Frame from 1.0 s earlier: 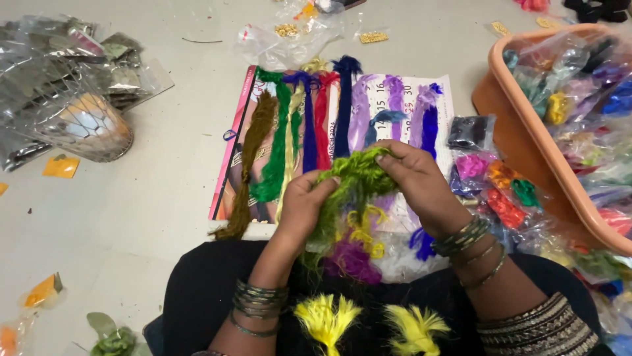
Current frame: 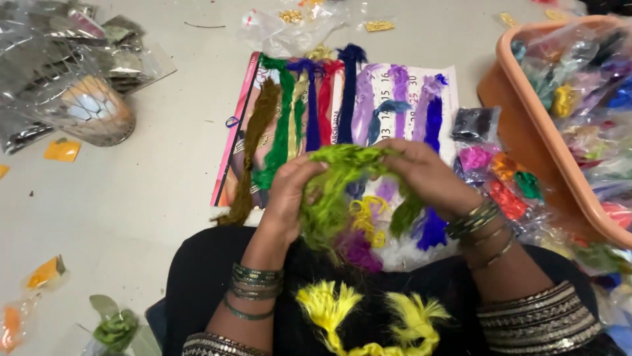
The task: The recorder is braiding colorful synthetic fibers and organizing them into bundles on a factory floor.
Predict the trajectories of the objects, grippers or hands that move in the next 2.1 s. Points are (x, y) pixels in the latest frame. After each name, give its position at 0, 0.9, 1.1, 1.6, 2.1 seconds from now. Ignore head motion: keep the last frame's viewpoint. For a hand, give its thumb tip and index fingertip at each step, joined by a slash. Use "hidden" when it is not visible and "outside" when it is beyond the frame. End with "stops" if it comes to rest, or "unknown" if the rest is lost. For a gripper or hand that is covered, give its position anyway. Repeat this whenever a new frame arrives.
olive green fiber bundle: (341, 176) (363, 175) (365, 183) (356, 178) (341, 197)
left hand: (320, 164)/(327, 163) (338, 188)/(344, 168) (359, 185)/(364, 167) (345, 171)/(356, 172) (324, 151)/(358, 157)
right hand: (381, 163)/(366, 168) (382, 151)/(369, 151) (371, 157)/(356, 163) (386, 170)/(375, 167) (356, 181)/(347, 158)

